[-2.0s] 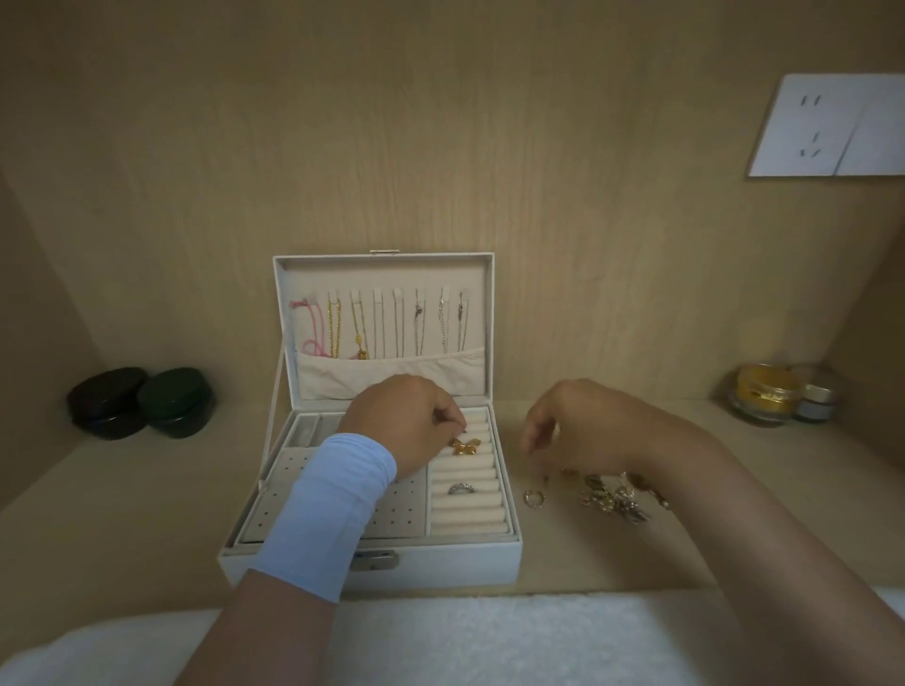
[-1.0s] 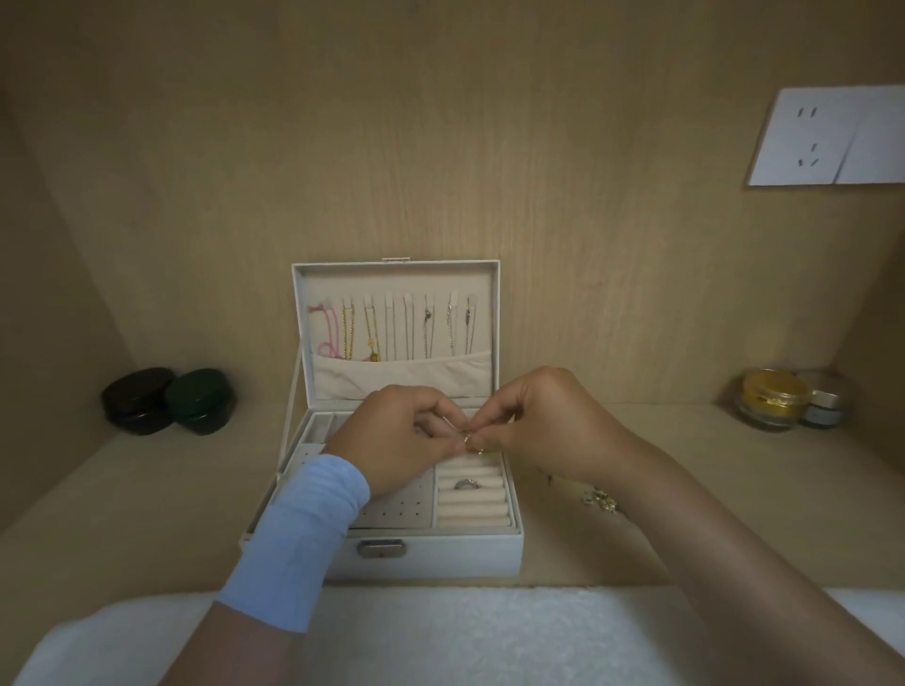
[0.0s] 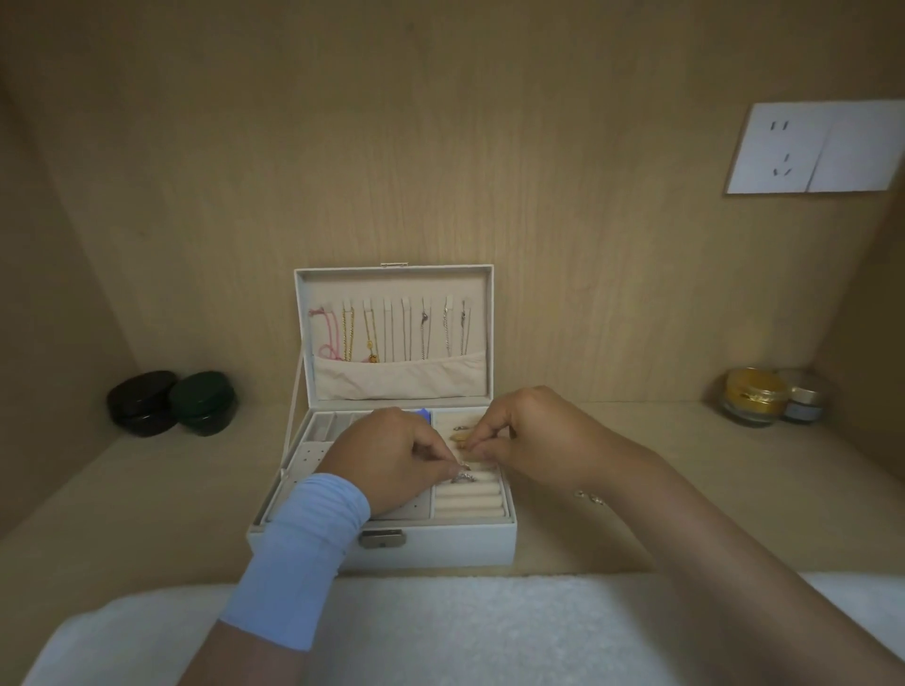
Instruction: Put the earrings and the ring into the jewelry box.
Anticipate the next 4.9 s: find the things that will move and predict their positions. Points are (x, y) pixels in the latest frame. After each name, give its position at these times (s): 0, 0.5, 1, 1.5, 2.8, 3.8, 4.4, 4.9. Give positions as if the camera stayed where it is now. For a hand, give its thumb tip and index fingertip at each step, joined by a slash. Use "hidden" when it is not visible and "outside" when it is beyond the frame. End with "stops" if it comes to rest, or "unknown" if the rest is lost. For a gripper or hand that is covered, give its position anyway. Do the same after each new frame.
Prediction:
silver stud earring: hidden (528, 447) (528, 447) (528, 447) (528, 447) (528, 447) (528, 437) (536, 407)
silver dangling earring: hidden hidden (623, 498) (633, 477) (421, 391) hidden hidden hidden
left hand: (462, 466)/(461, 470) (498, 438)/(484, 443) (610, 476)/(630, 483) (629, 469)/(630, 455) (415, 393)/(419, 393) (439, 381)/(450, 374) (526, 399)/(539, 406) (537, 402)/(528, 402)
right hand: (472, 452)/(464, 450) (612, 470)/(602, 472) (628, 507)/(634, 486) (637, 465)/(623, 452) (422, 385)/(422, 382) (524, 383)/(516, 383) (532, 437)/(528, 437) (540, 417)/(538, 421)

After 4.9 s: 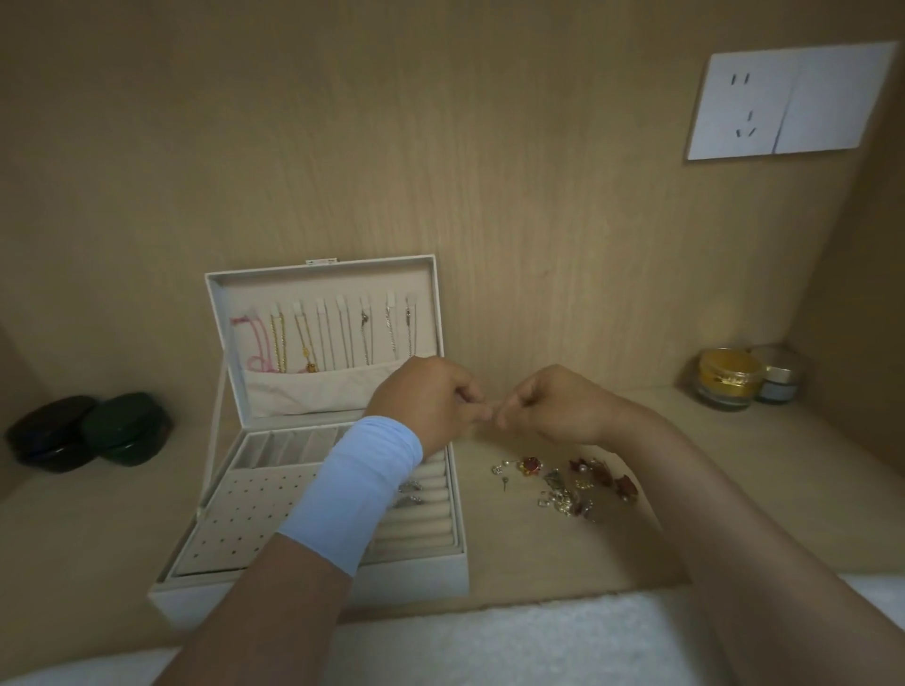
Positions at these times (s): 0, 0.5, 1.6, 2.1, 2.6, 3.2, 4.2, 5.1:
silver stud earring: (493, 412) (434, 415) hidden hidden (253, 464) (228, 487) (246, 507) (253, 505)
small round stud earring: (496, 468) hidden (301, 485) (296, 494) (307, 500) stops
left hand: (492, 407)/(483, 407) (435, 414)/(430, 415) (259, 491)/(264, 492) (278, 489)/(287, 488) (249, 448)/(260, 453) (220, 483)/(234, 475) (235, 497)/(251, 495) (526, 440)/(542, 433)
right hand: (499, 421)/(497, 426) (490, 458)/(481, 458) (311, 484)/(291, 487) (308, 492)/(280, 504) (291, 470)/(271, 460) (239, 495)/(233, 493) (253, 484)/(239, 502) (570, 440)/(549, 436)

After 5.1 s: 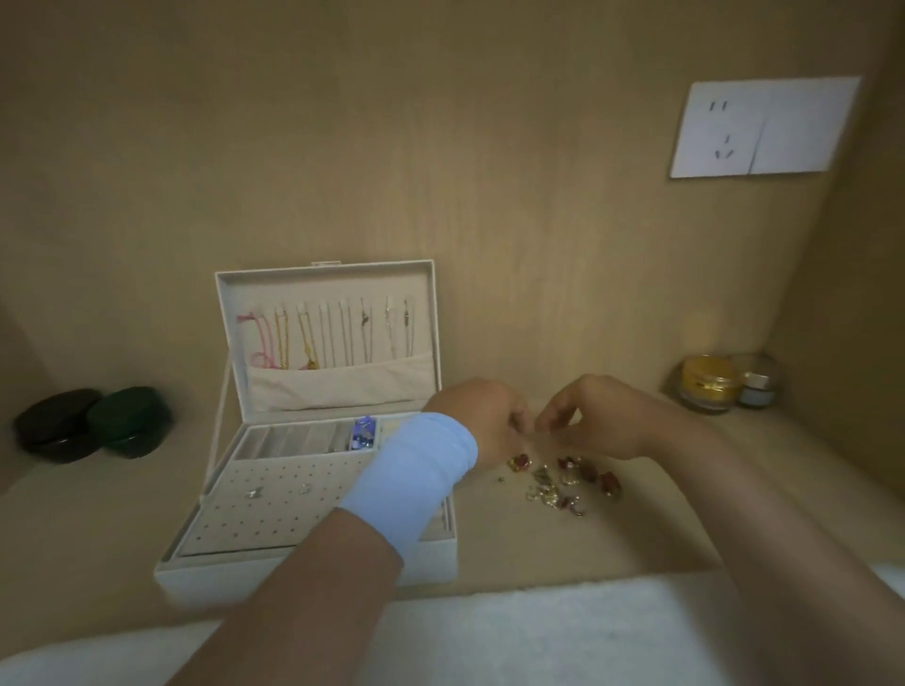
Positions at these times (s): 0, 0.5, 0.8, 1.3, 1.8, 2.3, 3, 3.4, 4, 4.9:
gold ring: (518, 464) (526, 451) (530, 441) (508, 416) (428, 441) (451, 445) (417, 446) (401, 454) (407, 492) (404, 496)
red earring with pearl: (523, 460) (533, 447) (539, 435) (517, 408) (440, 427) (463, 429) (490, 498) (482, 499) stops
amber drop earring: (587, 470) (580, 454) (576, 444) (569, 427) (491, 426) hidden hidden (504, 498) stops
left hand: (516, 437)/(532, 431) (527, 435)/(539, 437) (527, 424)/(545, 430) (508, 400)/(527, 405) (426, 432)/(437, 420) (450, 438)/(453, 430) (414, 438)/(420, 434) (396, 433)/(401, 438) (402, 498)/(400, 487) (403, 501)/(395, 499)
right hand: (558, 438)/(539, 434) (576, 441)/(577, 447) (576, 472)/(582, 468) (571, 420)/(537, 415) (490, 418)/(462, 433) (461, 430)/(464, 448) (488, 502)/(489, 489) (399, 469)/(399, 451) (411, 481)/(408, 495) (402, 499)/(398, 494)

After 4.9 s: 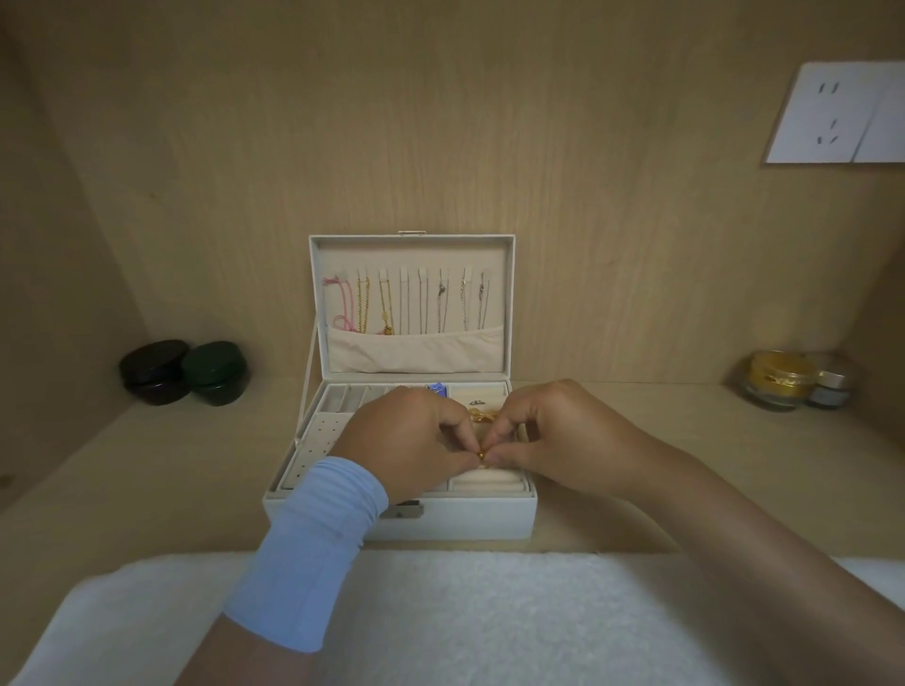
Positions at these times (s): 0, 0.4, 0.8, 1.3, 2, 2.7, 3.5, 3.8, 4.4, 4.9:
amber drop earring: (577, 467) (577, 467) (577, 467) (604, 446) (641, 418) (405, 352) hidden hidden hidden hidden
amber drop earring: (675, 468) (675, 468) (675, 468) (675, 468) (691, 470) (500, 374) (395, 396) hidden hidden hidden
left hand: (484, 459)/(477, 457) (481, 459)/(485, 455) (532, 416)/(528, 421) (590, 446)/(581, 421) (645, 435)/(644, 413) (408, 362)/(415, 345) (366, 383)/(388, 377) (375, 387)/(393, 374) (393, 394)/(402, 391) (392, 394)/(398, 383)
right hand: (484, 457)/(481, 452) (488, 460)/(478, 461) (580, 439)/(578, 435) (573, 431)/(583, 439) (673, 473)/(690, 467) (501, 360)/(485, 356) (390, 366)/(392, 367) (380, 382)/(386, 386) (411, 394)/(418, 399) (410, 390)/(416, 392)

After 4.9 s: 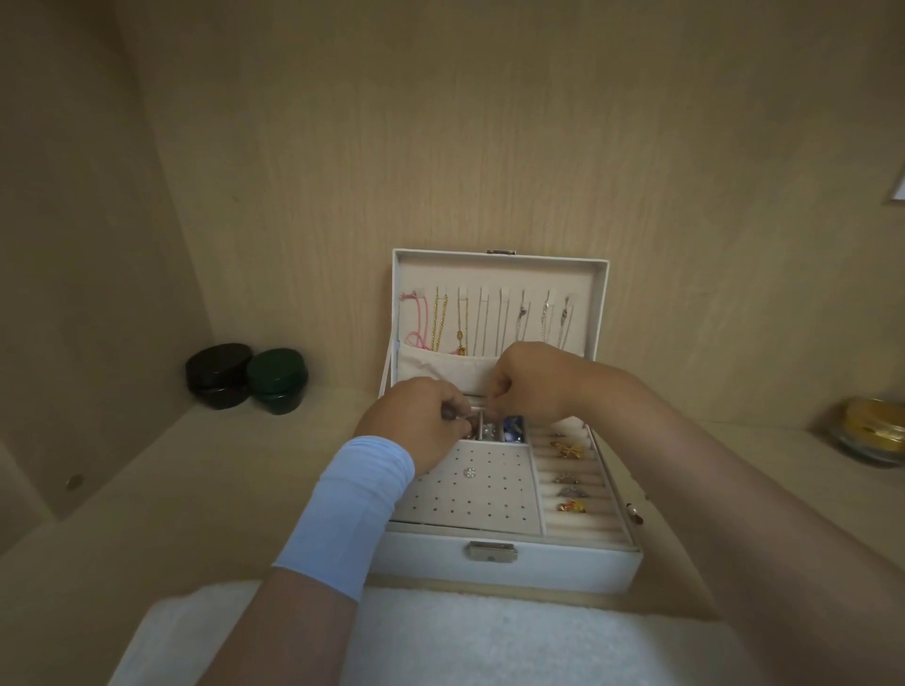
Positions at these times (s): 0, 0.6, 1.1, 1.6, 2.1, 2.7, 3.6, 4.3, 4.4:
silver dangling earring: hidden hidden (736, 540) (736, 540) (733, 504) (587, 393) (481, 414) (501, 433) (501, 433)
left hand: (469, 420)/(474, 407) (561, 398)/(569, 397) (647, 516)/(653, 501) (683, 505)/(703, 496) (729, 486)/(724, 471) (588, 393)/(588, 378) (472, 420)/(484, 414) (682, 449)/(689, 448) (680, 467)/(692, 474)
right hand: (485, 416)/(495, 419) (613, 400)/(611, 404) (738, 489)/(713, 476) (742, 520)/(739, 500) (735, 488)/(742, 494) (589, 392)/(588, 390) (485, 411)/(485, 418) (726, 474)/(697, 463) (723, 495)/(701, 483)

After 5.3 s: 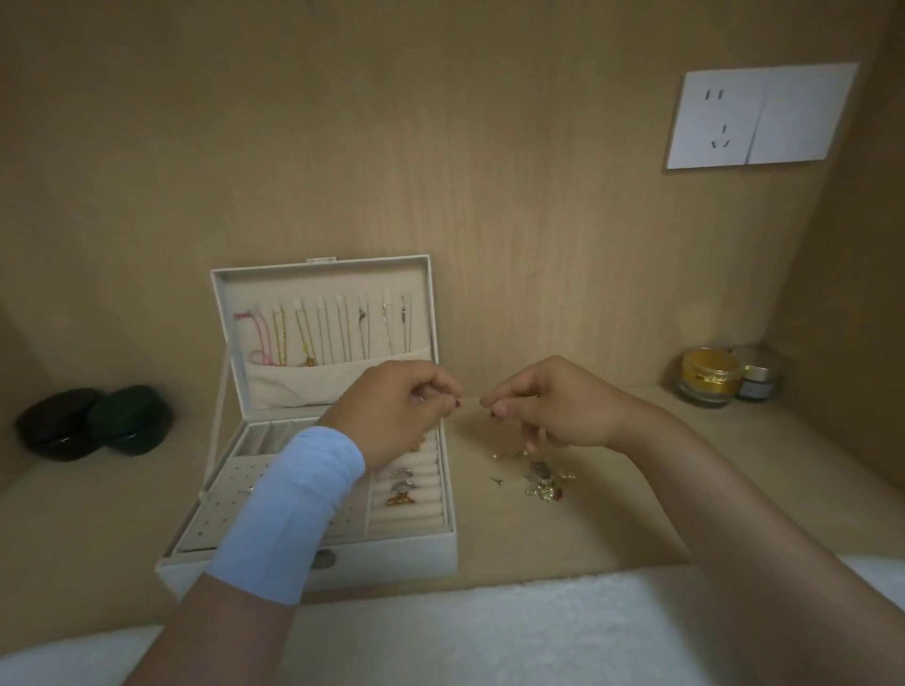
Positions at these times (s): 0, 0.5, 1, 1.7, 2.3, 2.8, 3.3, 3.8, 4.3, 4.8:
red earring with pearl: (457, 403) (275, 415) (271, 428) (282, 437) (291, 424) (290, 402) (299, 409) (304, 474) (311, 489) (322, 477)
red earring with pearl: (493, 412) (335, 418) (325, 446) (317, 465) (316, 468) (316, 468) (316, 468) (316, 468) (316, 468) hidden
left hand: (453, 401)/(464, 399) (264, 412)/(285, 412) (261, 426)/(280, 423) (274, 427)/(292, 428) (292, 416)/(301, 422) (288, 409)/(296, 398) (288, 408)/(300, 418) (304, 479)/(309, 474) (300, 473)/(313, 466) (321, 483)/(311, 483)
right hand: (498, 406)/(483, 403) (341, 417)/(331, 411) (324, 455)/(329, 450) (322, 470)/(321, 472) (283, 443)/(277, 421) (299, 398)/(289, 395) (313, 417)/(289, 399) (315, 480)/(311, 474) (323, 493)/(311, 490) (331, 466)/(313, 465)

